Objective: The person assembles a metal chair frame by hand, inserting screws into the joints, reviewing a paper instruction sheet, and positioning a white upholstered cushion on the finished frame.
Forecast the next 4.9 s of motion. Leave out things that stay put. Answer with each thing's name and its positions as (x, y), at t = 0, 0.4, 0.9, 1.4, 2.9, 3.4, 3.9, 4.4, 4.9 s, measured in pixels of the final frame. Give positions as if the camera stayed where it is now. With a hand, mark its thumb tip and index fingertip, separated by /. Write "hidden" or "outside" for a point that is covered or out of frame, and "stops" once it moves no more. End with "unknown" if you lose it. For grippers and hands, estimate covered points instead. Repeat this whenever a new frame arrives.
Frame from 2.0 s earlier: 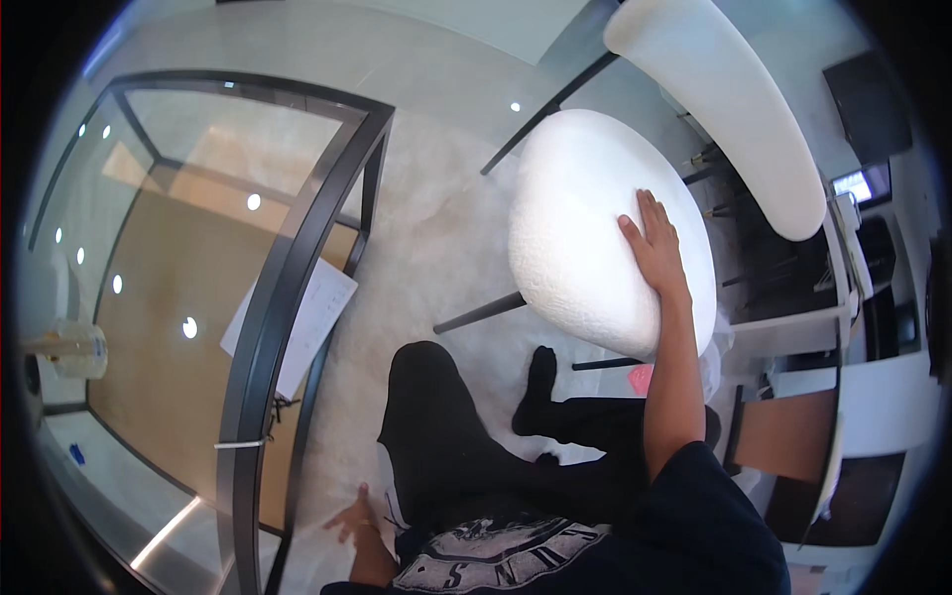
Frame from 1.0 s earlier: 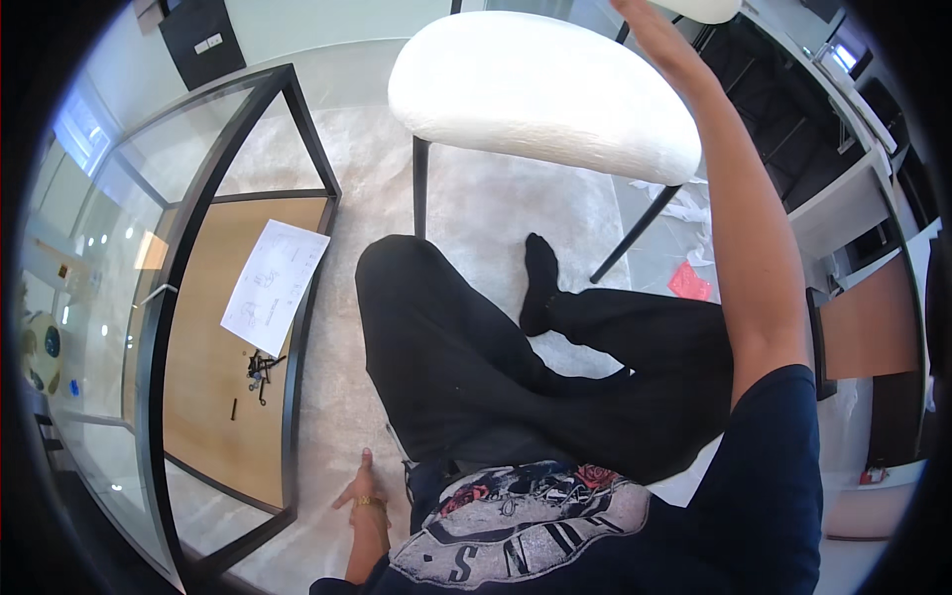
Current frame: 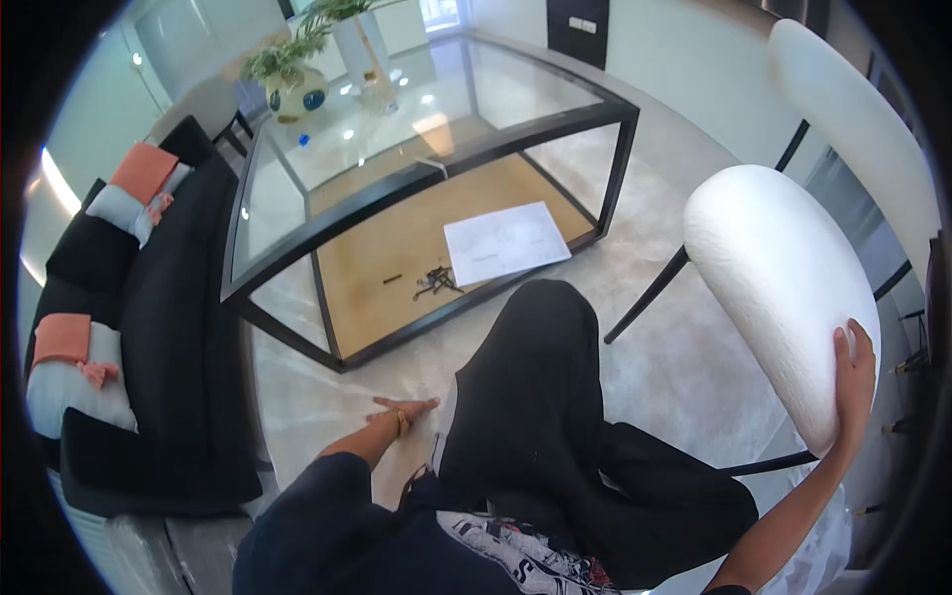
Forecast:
white upholstered seat cushion: (785, 290) (785, 290) (785, 290) (785, 290) (773, 273) (849, 245) (833, 245) (790, 273) (771, 269)
left hand: (432, 404)/(368, 399) (478, 368)/(465, 347) (589, 284)/(586, 267) (596, 289)/(604, 288) (700, 251)/(707, 183) (674, 164)/(708, 194) (684, 202)/(676, 194) (504, 264)/(499, 261) (440, 296)/(435, 291)
right hand: (843, 332)/(856, 324) (853, 346)/(862, 333) (864, 353)/(868, 347) (867, 351)/(870, 346) (797, 381)/(815, 308) (870, 344)/(887, 253) (864, 361)/(884, 280) (827, 378)/(836, 314) (788, 372)/(809, 316)

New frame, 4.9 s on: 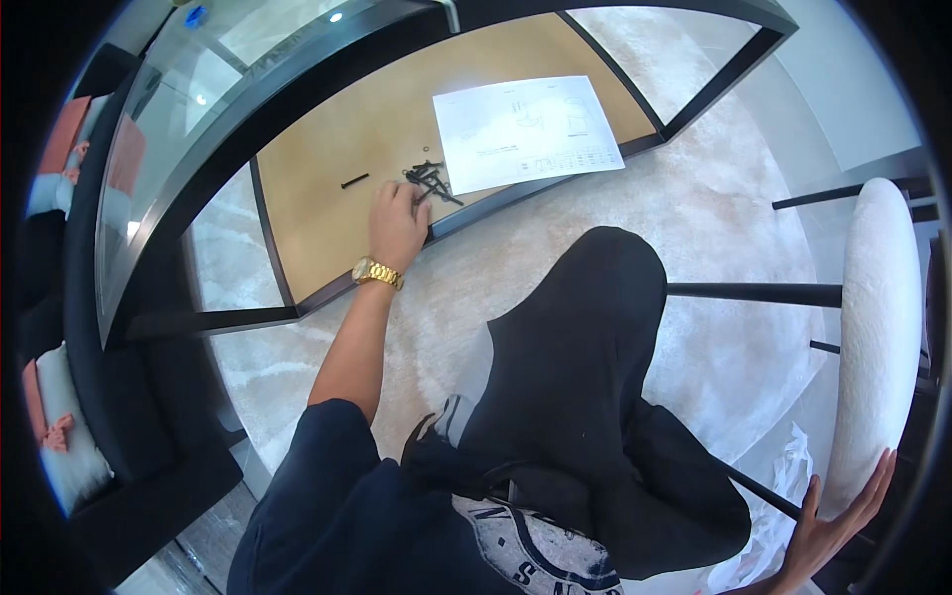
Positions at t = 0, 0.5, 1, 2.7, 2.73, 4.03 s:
black screw: (422, 196) (342, 206) hidden hidden hidden (582, 225)
left hand: (424, 203)/(418, 196) (342, 213)/(339, 208) (350, 235)/(349, 232) (350, 268)/(354, 266) (349, 270)/(354, 269) (558, 234)/(561, 225)
right hand: (837, 471)/(885, 452) (563, 252)/(552, 211) (458, 167)/(452, 161) (414, 218)/(409, 209) (420, 217)/(414, 207) (604, 239)/(606, 220)

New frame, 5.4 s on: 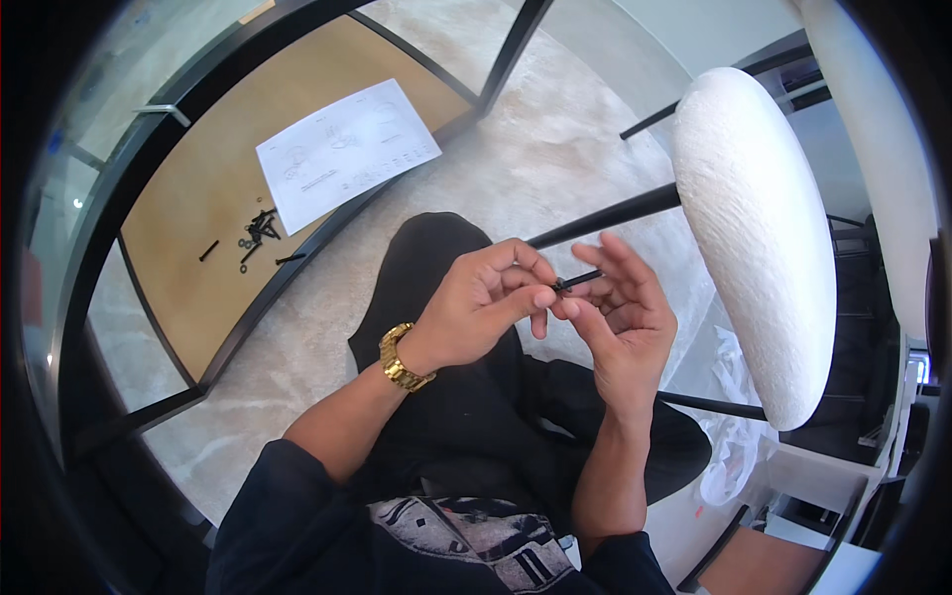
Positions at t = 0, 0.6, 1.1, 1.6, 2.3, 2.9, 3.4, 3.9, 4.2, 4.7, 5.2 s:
white upholstered seat cushion: (759, 238) (759, 238) (759, 238) (759, 238) (804, 200) (834, 196) (843, 161) (825, 178) (845, 191) (834, 180) (839, 187)
black screw: (579, 280) (569, 265) (559, 249) (553, 261) (536, 266) (603, 133) (663, 211) (667, 217) (671, 216) (677, 207) (680, 194)
left hand: (546, 293)/(551, 280) (542, 280)/(554, 267) (527, 266)/(540, 255) (525, 272)/(531, 260) (518, 275)/(523, 262) (602, 144)/(602, 134) (663, 211)/(667, 209) (657, 215)/(658, 216) (664, 210)/(668, 216) (666, 199)/(669, 207) (680, 186)/(687, 196)
right hand: (567, 303)/(595, 247) (793, 310)/(726, 253) (732, 220)/(705, 183) (669, 308)/(710, 262) (821, 330)/(871, 239) (852, 318)/(892, 217) (880, 286)/(920, 201) (862, 306)/(912, 248) unknown

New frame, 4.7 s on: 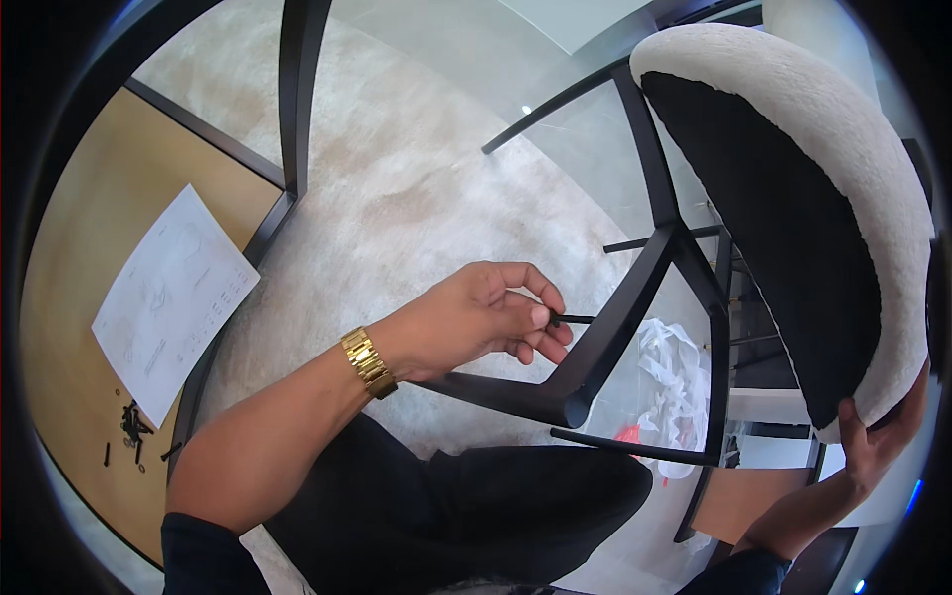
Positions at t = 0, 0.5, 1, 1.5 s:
white upholstered seat cushion: (796, 216) (804, 243) (802, 264) (768, 290)
left hand: (555, 315)/(561, 315) (575, 306)/(587, 298) (598, 307)/(606, 297) (597, 275)/(623, 279)
right hand: (850, 412)/(916, 342) (830, 380)/(898, 309) (800, 444)/(885, 373) (719, 476)/(814, 433)

